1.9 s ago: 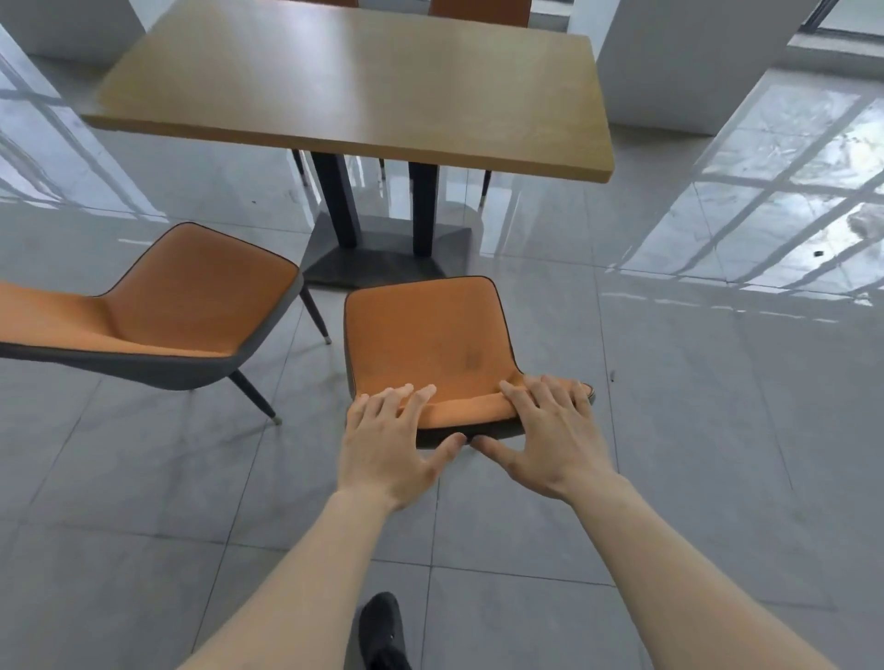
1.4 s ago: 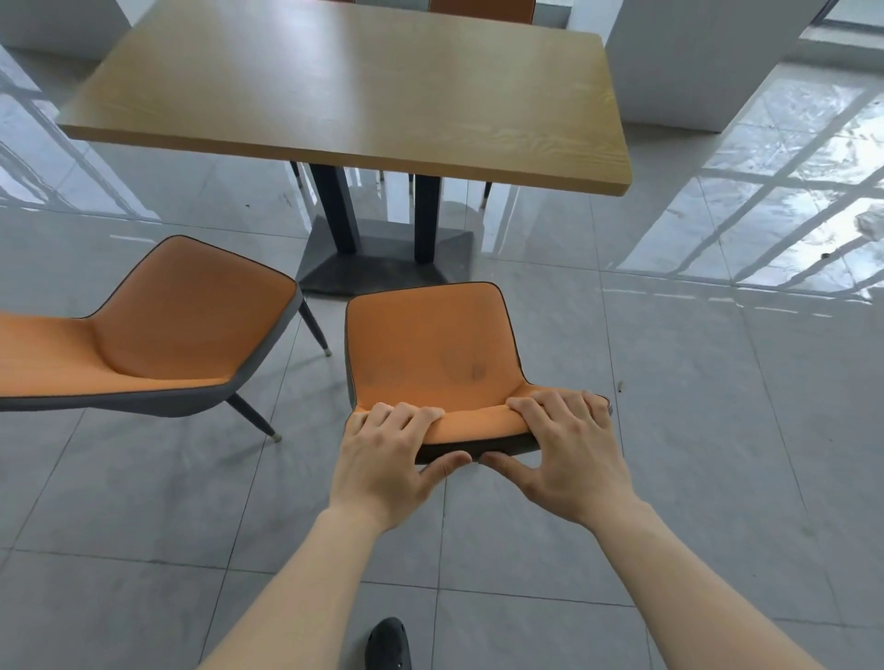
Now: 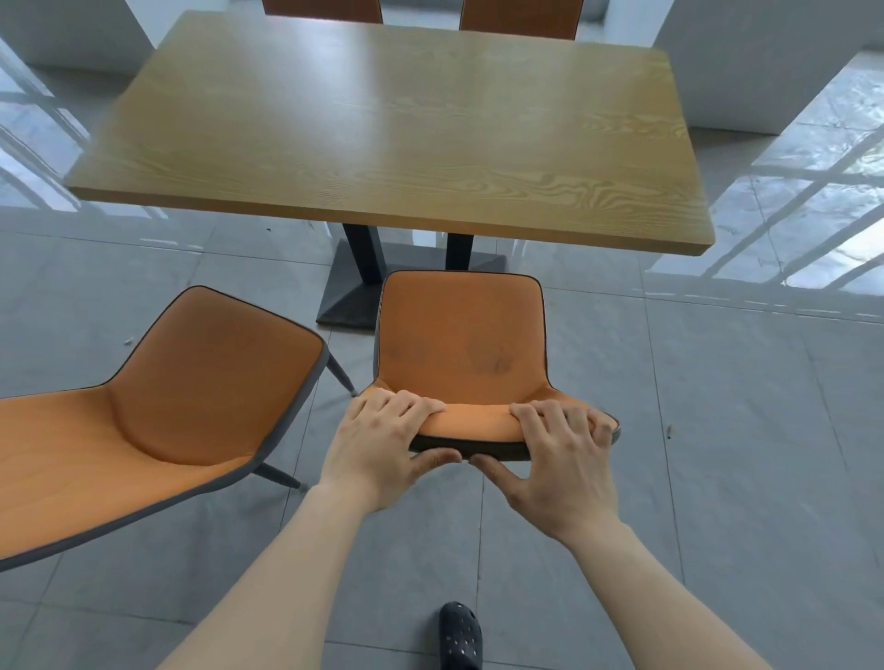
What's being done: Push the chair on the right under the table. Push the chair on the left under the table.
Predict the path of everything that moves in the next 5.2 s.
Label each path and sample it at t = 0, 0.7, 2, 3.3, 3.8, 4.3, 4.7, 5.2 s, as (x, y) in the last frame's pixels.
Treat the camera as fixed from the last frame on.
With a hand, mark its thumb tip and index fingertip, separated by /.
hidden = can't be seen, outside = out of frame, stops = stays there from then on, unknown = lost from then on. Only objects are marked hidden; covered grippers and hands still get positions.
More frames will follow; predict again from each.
orange chair with grey back: (470, 376) (433, 367) stops
orange chair with grey back: (173, 421) (173, 421) (172, 400) (183, 325) (160, 230) stops
left hand: (458, 446)/(439, 402) (109, 481)/(130, 399) outside outside/(26, 298) outside outside outside outside
right hand: (478, 451)/(518, 419) (136, 491)/(251, 409) outside outside/(94, 317) outside outside outside outside

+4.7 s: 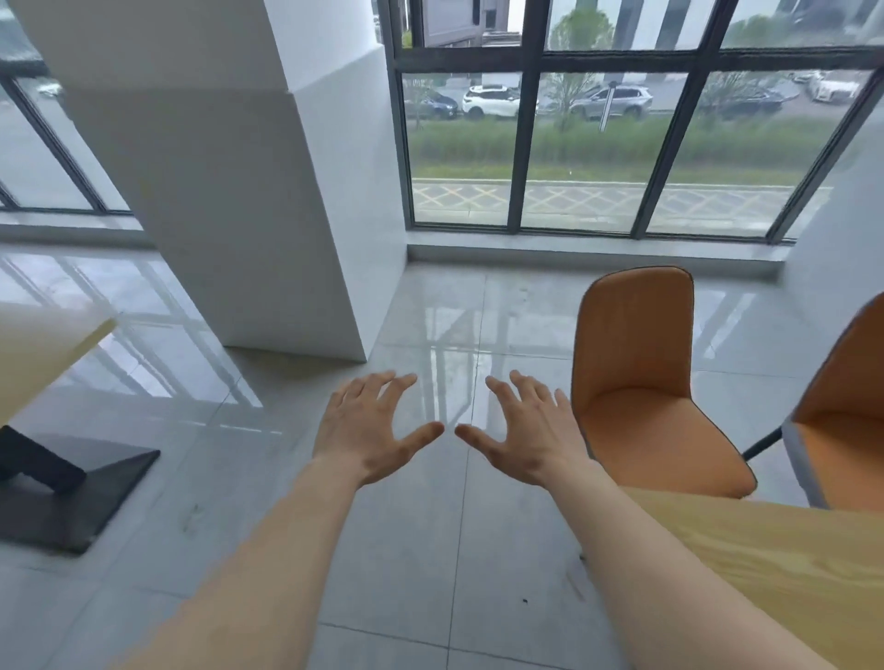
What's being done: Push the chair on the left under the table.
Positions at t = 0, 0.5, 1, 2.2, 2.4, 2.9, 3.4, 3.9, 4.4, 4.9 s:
orange chair with grey back: (645, 398) (645, 398) (645, 398) (645, 398) (645, 398) (647, 381) (659, 398) (676, 431) (689, 473) (684, 470)
left hand: (437, 420)/(412, 372) (451, 221)/(442, 207) (543, 163)/(544, 155) (682, 231)/(713, 257) (655, 248)/(682, 271) (652, 266)/(662, 290) (673, 275)/(680, 302) (698, 293)/(707, 324) (720, 323)/(729, 355) (717, 316)/(732, 349)
right hand: (459, 424)/(490, 374) (469, 226)/(495, 213) (553, 170)/(581, 170) (669, 239)/(668, 274) (644, 249)/(640, 283) (639, 270)/(631, 295) (660, 279)/(646, 303) (685, 297)/(667, 325) (705, 325)/(684, 355) (709, 314)/(688, 352)

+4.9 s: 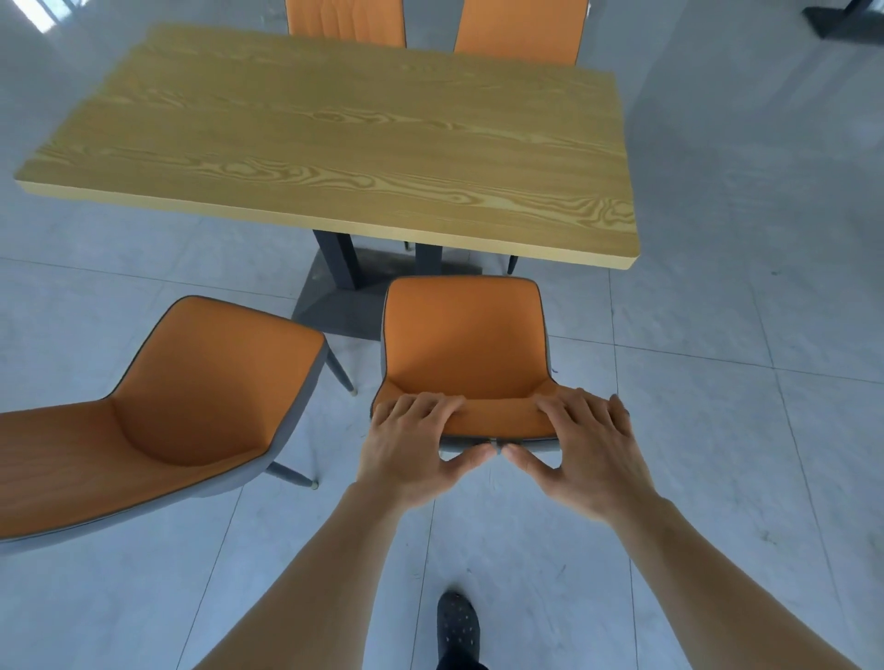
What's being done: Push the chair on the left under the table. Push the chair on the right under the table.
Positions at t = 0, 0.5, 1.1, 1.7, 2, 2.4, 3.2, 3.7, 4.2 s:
orange chair with grey back: (180, 421) (180, 421) (180, 421) (179, 412) (188, 409) (200, 399) (239, 331) (245, 337) (244, 336)
left hand: (490, 442)/(462, 398) (287, 401)/(282, 338) outside outside outside outside (3, 343)/(37, 316) (20, 356)/(45, 332) (18, 359)/(47, 336)
right hand: (508, 444)/(536, 401) (304, 410)/(371, 347) outside/(55, 387) outside outside outside/(7, 461) (37, 354)/(105, 332) (45, 366)/(120, 343) (43, 368)/(121, 346)

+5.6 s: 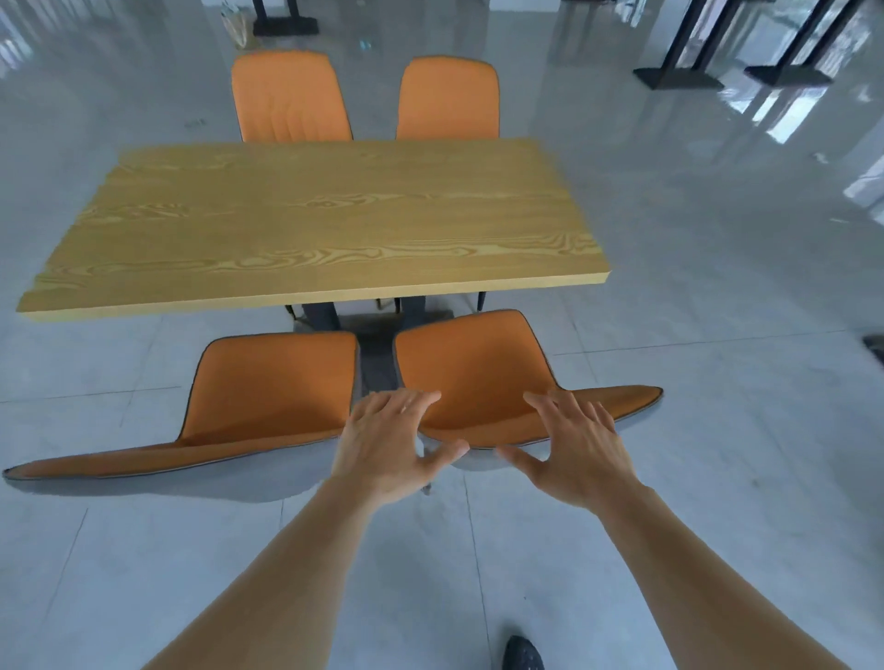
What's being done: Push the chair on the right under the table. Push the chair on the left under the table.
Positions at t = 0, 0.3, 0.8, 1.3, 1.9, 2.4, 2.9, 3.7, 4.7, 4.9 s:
orange chair with grey back: (490, 394) (490, 394) (496, 402) (484, 413) (480, 415) (482, 413) (482, 410) (466, 363) stops
left hand: (468, 438)/(438, 388) (575, 435)/(533, 391) (572, 435)/(536, 413) (534, 459)/(503, 432) (525, 462)/(498, 434) (533, 461)/(503, 434) (532, 462)/(498, 428) (552, 469)/(498, 386) outside/(834, 175) (848, 145)/(797, 122)
right hand: (497, 444)/(527, 389) (592, 436)/(598, 378) (590, 431)/(590, 404) (547, 458)/(565, 436) (542, 462)/(559, 436) (548, 460)/(563, 435) (552, 462)/(561, 424) (583, 479)/(592, 396) outside (871, 155)/(866, 142)

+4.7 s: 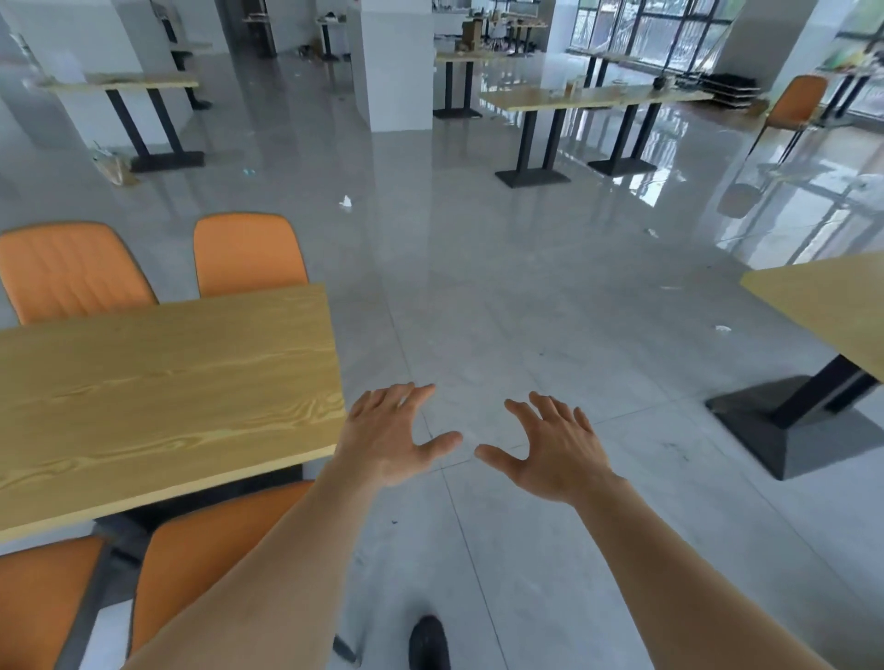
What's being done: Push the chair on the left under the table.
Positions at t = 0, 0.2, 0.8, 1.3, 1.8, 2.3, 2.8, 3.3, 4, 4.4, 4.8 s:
orange chair with grey back: (250, 257) (250, 257) (250, 257) (250, 257) (250, 257) (250, 257) (250, 257) (251, 267) (237, 281) (239, 289) (242, 295)
left hand: (459, 432)/(431, 381) (466, 335)/(443, 305) (456, 192)/(437, 182) (407, 146)/(388, 142) (320, 124)/(298, 126) (238, 134)/(213, 143) (253, 187)/(249, 208) (248, 210)/(253, 232) (226, 207)/(235, 229) stops
right hand: (479, 446)/(509, 397) (485, 344)/(507, 317) (467, 194)/(477, 186) (416, 145)/(418, 140) (326, 121)/(323, 119) (241, 127)/(219, 137) (246, 184)/(219, 201) (245, 209)/(229, 231) (223, 207)/(211, 231) (223, 204)/(211, 231) (221, 198)/(210, 229)

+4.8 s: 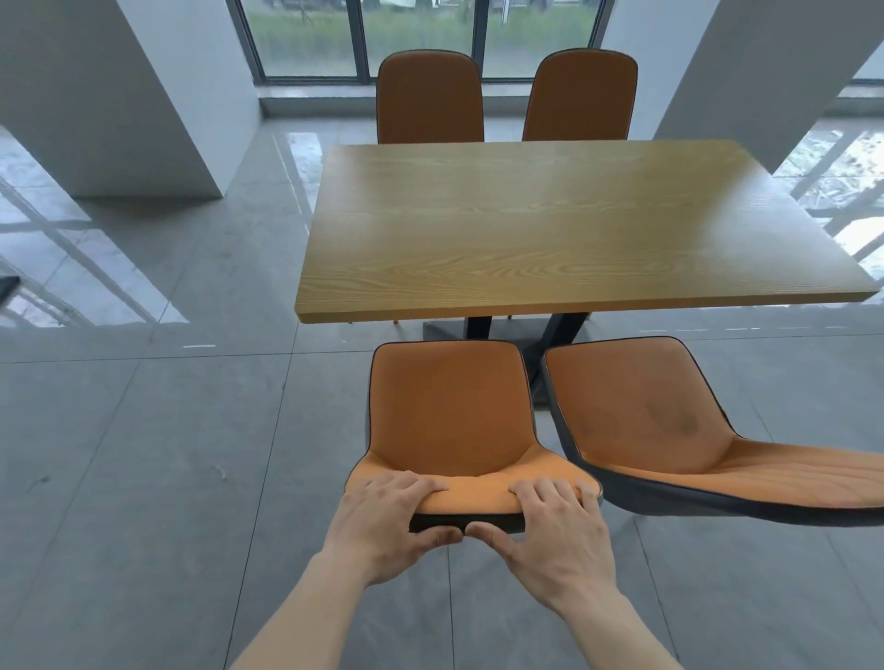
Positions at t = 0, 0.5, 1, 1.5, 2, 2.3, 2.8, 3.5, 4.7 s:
orange chair with grey back: (670, 445) (670, 445) (670, 445) (670, 445) (670, 445) (693, 446) (697, 445) (690, 437) (690, 433)
left hand: (464, 526)/(444, 476) (462, 526)/(440, 476) (481, 514)/(458, 457) (686, 481)/(634, 419) outside/(806, 447) outside/(803, 466) outside/(811, 475) outside/(793, 461) outside/(795, 453)
right hand: (471, 520)/(510, 492) (468, 523)/(510, 482) (499, 511)/(537, 458) (706, 482)/(723, 428) outside/(868, 435) outside/(852, 460) outside outside/(868, 476) outside/(853, 457)

